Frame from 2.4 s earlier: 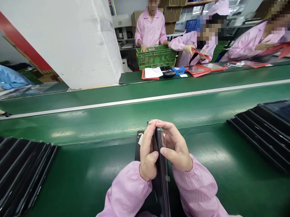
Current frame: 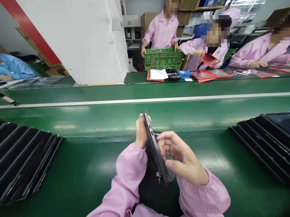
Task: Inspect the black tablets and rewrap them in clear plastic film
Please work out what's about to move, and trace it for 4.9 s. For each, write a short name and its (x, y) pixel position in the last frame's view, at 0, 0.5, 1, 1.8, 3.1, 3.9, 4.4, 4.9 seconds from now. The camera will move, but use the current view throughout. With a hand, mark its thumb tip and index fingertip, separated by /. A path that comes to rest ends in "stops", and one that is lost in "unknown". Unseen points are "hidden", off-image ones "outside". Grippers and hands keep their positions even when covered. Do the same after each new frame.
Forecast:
black tablet with grey back: (155, 149) (166, 156) (171, 165) (177, 181) (175, 174) (171, 163) (164, 160) (163, 157)
clear plastic film sleeve: (155, 151) (164, 158) (168, 166) (175, 181) (173, 174) (169, 164) (164, 161) (163, 159)
left hand: (140, 111)/(149, 124) (147, 116)/(151, 128) (153, 121)/(157, 133) (164, 132)/(164, 140) (166, 128)/(166, 135) (163, 122)/(163, 131) (158, 119)/(161, 129) (155, 118)/(159, 127)
right hand: (163, 163)/(158, 141) (170, 162)/(166, 140) (175, 168)/(171, 139) (180, 167)/(177, 140) (182, 142)/(176, 136) (174, 139)/(172, 126) (163, 169)/(163, 132) (162, 173)/(162, 133)

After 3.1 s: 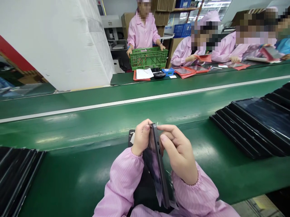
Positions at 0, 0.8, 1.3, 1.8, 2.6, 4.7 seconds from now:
black tablet with grey back: (158, 166) (155, 157) (148, 155) (147, 153) (146, 147) (132, 145)
clear plastic film sleeve: (156, 167) (154, 158) (148, 156) (147, 154) (147, 149) (132, 146)
left hand: (147, 124)/(151, 131) (146, 118)/(148, 127) (140, 116)/(146, 126) (138, 115)/(144, 125) (135, 114)/(140, 124) (113, 110)/(121, 113)
right hand: (161, 135)/(156, 131) (155, 133)/(153, 121) (147, 164)/(145, 128) (146, 168)/(143, 129) (150, 145)/(142, 127) (145, 178)/(134, 151)

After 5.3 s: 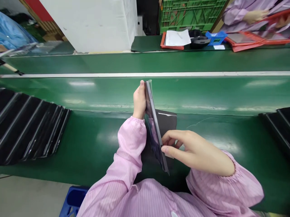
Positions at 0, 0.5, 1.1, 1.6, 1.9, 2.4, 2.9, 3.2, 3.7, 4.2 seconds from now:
black tablet with grey back: (155, 127) (155, 124) (156, 124) (157, 128) (159, 133) (168, 147) (177, 157) (179, 161) (180, 164) (170, 130)
clear plastic film sleeve: (155, 128) (155, 125) (157, 126) (160, 129) (163, 134) (170, 148) (178, 157) (181, 161) (181, 164) (170, 132)
left hand: (141, 79)/(149, 93) (141, 80)/(148, 92) (143, 80)/(149, 92) (145, 79)/(151, 93) (149, 79)/(155, 95) (165, 87)/(166, 101) (176, 95)/(174, 107) (181, 99)/(176, 110) (185, 103)/(178, 113) (151, 82)/(164, 96)
right hand: (160, 148)/(163, 150) (158, 133)/(163, 137) (161, 133)/(164, 137) (164, 140)/(166, 144) (167, 149)/(170, 153) (167, 169)/(176, 165) (175, 144)/(188, 151) (177, 146)/(191, 155) (174, 145)/(186, 153) (178, 159)/(195, 173)

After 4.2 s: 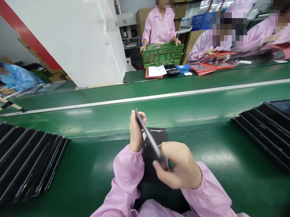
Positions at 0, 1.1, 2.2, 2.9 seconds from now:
black tablet with grey back: (151, 140) (165, 159) (154, 146) (170, 158)
clear plastic film sleeve: (151, 142) (165, 157) hidden (169, 156)
left hand: (135, 108)/(146, 116) (131, 168)/(143, 154) (149, 167)/(150, 158) (157, 172)/(157, 154)
right hand: (157, 161)/(169, 170) (175, 152)/(173, 149) unknown

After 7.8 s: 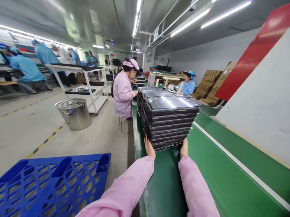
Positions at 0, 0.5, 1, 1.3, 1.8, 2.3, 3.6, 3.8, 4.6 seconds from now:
stack of wrapped black tablets: (170, 124) (180, 138) (186, 155) (171, 157) stops
film-wrapped black tablet with white label: (171, 102) (184, 115) (196, 129) (189, 128) (184, 129) outside hidden hidden hidden
film-wrapped black tablet with white label: hidden hidden hidden hidden hidden (188, 172) (180, 145) (181, 144) outside
left hand: (147, 140)/(146, 134) (149, 154)/(148, 146) (152, 171)/(151, 161) (144, 155)/(143, 145) (161, 130)/(172, 133) outside (156, 143)/(158, 144) (161, 146)/(160, 142) outside

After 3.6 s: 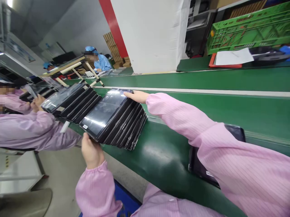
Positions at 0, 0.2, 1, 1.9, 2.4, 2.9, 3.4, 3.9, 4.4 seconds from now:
film-wrapped black tablet with white label: (108, 113) (108, 111) (156, 120) (169, 141) (167, 142) (168, 142) (167, 145) (167, 144) (165, 137)
left hand: (87, 131)/(90, 130) (92, 129)/(92, 126) (145, 141)/(145, 137) (166, 163)/(169, 178) (161, 171)/(158, 186) (153, 171)/(146, 148) (153, 168)/(147, 155) (156, 172)/(144, 149) (153, 163)/(150, 144)
right hand: (120, 93)/(127, 95) (119, 93)/(129, 93) (180, 104)/(179, 104) (177, 129)/(178, 126) (175, 131)/(175, 124) (209, 125)/(220, 117) (208, 132)/(215, 129) (192, 121)/(194, 119) (181, 122)/(182, 125)

